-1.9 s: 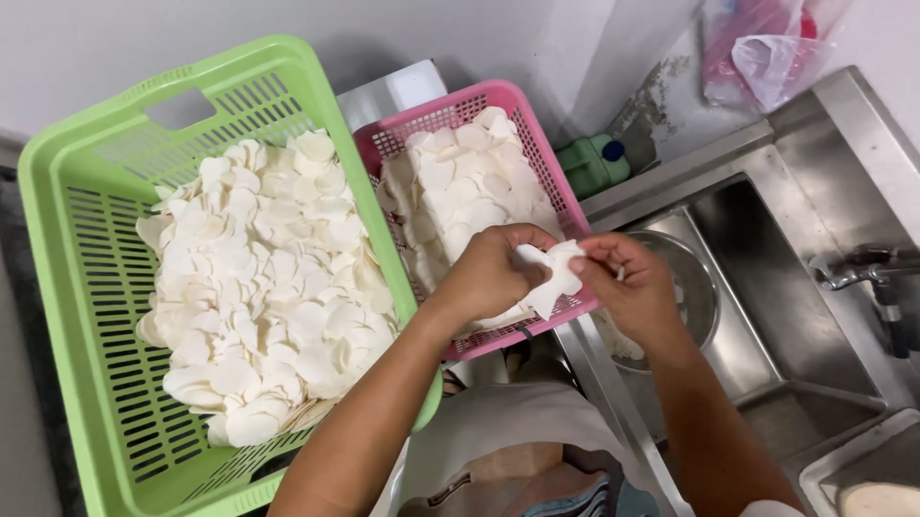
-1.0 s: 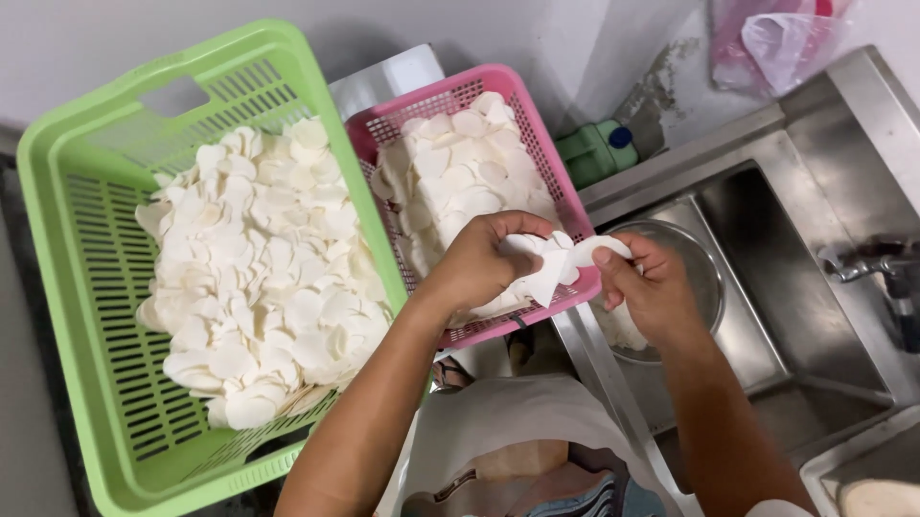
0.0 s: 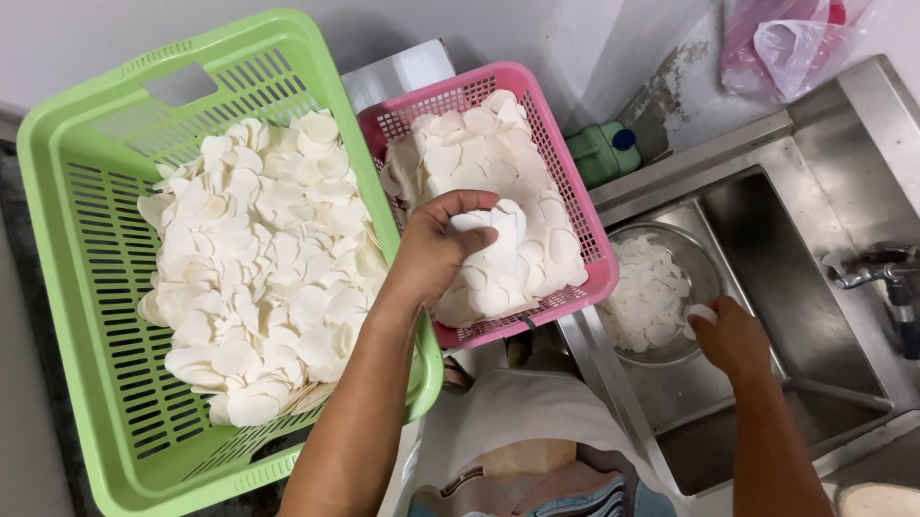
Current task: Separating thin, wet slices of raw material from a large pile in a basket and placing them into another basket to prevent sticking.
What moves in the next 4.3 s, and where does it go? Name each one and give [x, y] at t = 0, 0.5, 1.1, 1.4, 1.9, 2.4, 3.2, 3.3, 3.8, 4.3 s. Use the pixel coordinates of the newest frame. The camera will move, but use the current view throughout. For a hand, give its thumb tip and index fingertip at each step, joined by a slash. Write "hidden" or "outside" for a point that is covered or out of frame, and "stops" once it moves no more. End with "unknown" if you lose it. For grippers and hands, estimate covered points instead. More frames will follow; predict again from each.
bunch of thin white slices: [494, 236] [471, 226] [509, 233] [467, 227] [490, 234] [501, 228] hidden hidden hidden hidden
left hand: [494, 233]/[497, 204] [480, 224]/[471, 194] [492, 245]/[497, 197] [476, 205]/[490, 207] [486, 224]/[505, 203] [497, 228]/[509, 214] [482, 247]/[492, 216] [460, 227]/[469, 198] [336, 304]/[330, 264] [333, 324]/[332, 309]
right hand: [693, 315]/[706, 317] [543, 257]/[552, 247] [529, 230]/[531, 220] [524, 231]/[537, 231] [514, 241]/[515, 229] [547, 242]/[545, 228] [658, 265]/[660, 270] [680, 281]/[685, 283] [656, 272]/[664, 263] [633, 286]/[639, 269]

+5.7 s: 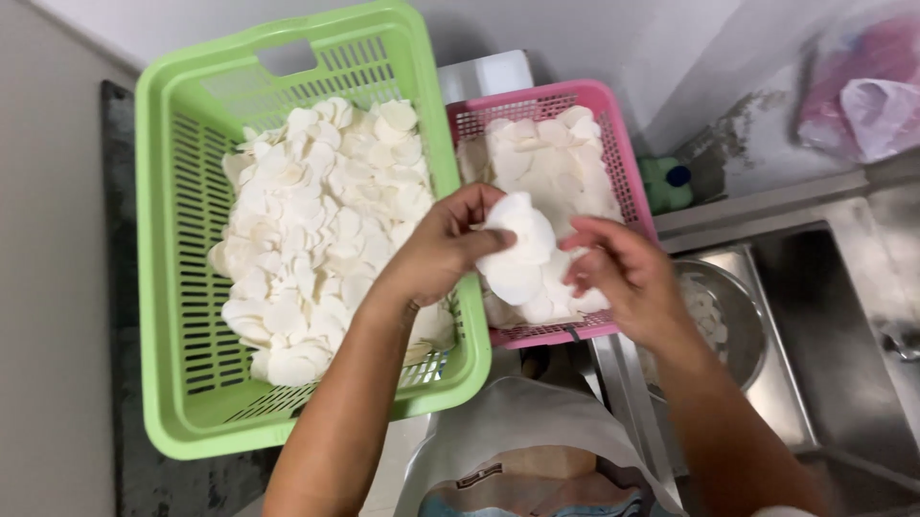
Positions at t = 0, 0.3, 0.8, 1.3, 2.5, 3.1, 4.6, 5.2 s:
bunch of thin white slices: [517, 247] [546, 264] [547, 264] [563, 270] [552, 240] [567, 238] [549, 269] [552, 264]
torn white slice piece: hidden [591, 233] [725, 305] hidden hidden hidden hidden hidden
left hand: [513, 238]/[515, 209] [546, 248]/[545, 225] [550, 250]/[551, 227] [565, 264]/[563, 243] [544, 236]/[545, 227] [550, 244]/[557, 228] [558, 233]/[560, 234] [555, 251]/[560, 246]
right hand: [586, 255]/[578, 224] [576, 237]/[574, 213] [706, 308]/[722, 322] [593, 290]/[611, 255] [695, 305]/[721, 287] [596, 228]/[590, 226] [560, 252]/[565, 243] [721, 302]/[723, 304]

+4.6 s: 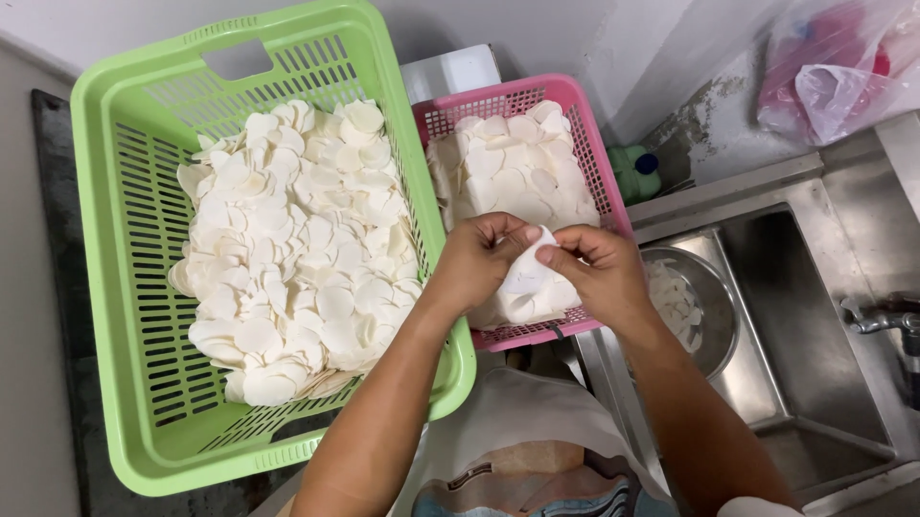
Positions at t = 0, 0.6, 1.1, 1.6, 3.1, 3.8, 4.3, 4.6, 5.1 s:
bunch of thin white slices: [529, 269] [531, 263] [562, 282] [553, 269] hidden hidden hidden hidden hidden
torn white slice piece: hidden hidden [593, 294] [651, 257] hidden hidden hidden hidden hidden
tiny white slice fragment: hidden hidden hidden hidden [526, 240] [517, 240] [510, 239] [478, 249] [421, 286]
left hand: [536, 232]/[538, 232] [534, 250]/[538, 245] [555, 250]/[550, 266] [555, 259]/[559, 248] [526, 252]/[532, 237] [515, 245]/[520, 241] [502, 241]/[508, 236] [466, 257]/[475, 250] [409, 291]/[421, 288]
right hand: [539, 251]/[544, 241] [696, 288]/[697, 289] [549, 289]/[579, 261] [644, 273]/[655, 263] [600, 256]/[602, 241] [542, 292]/[534, 283] [537, 296]/[534, 292] [541, 297]/[535, 294] [498, 295]/[503, 300]

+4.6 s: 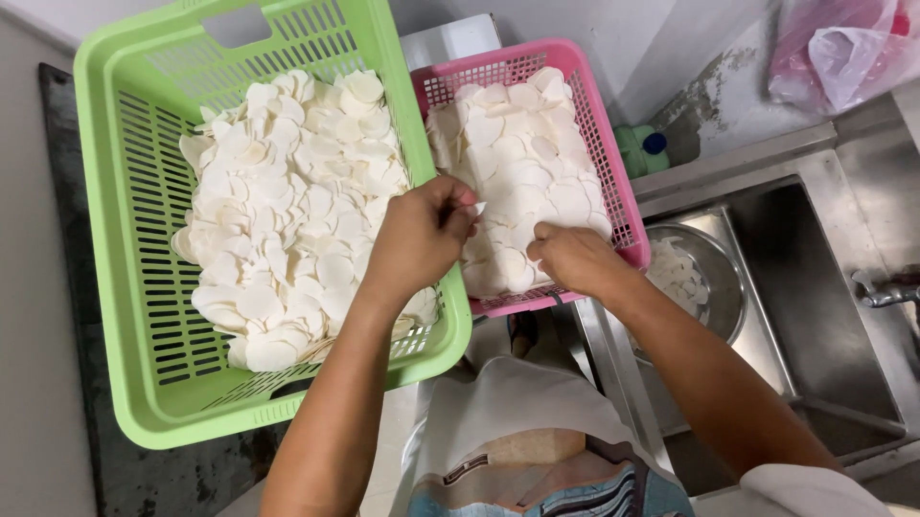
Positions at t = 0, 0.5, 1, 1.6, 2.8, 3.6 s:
tiny white slice fragment: [477, 208] [420, 245] [408, 267] [631, 266] hidden hidden
left hand: [466, 216]/[475, 210] [408, 250]/[420, 247] [396, 272]/[408, 267] [615, 268]/[627, 261] [253, 279]/[242, 249] [306, 317]/[333, 277]
right hand: [544, 268]/[538, 266] [501, 266]/[506, 271] [504, 259]/[511, 268] [705, 265]/[709, 254] [569, 216]/[570, 197] [523, 291]/[532, 268]

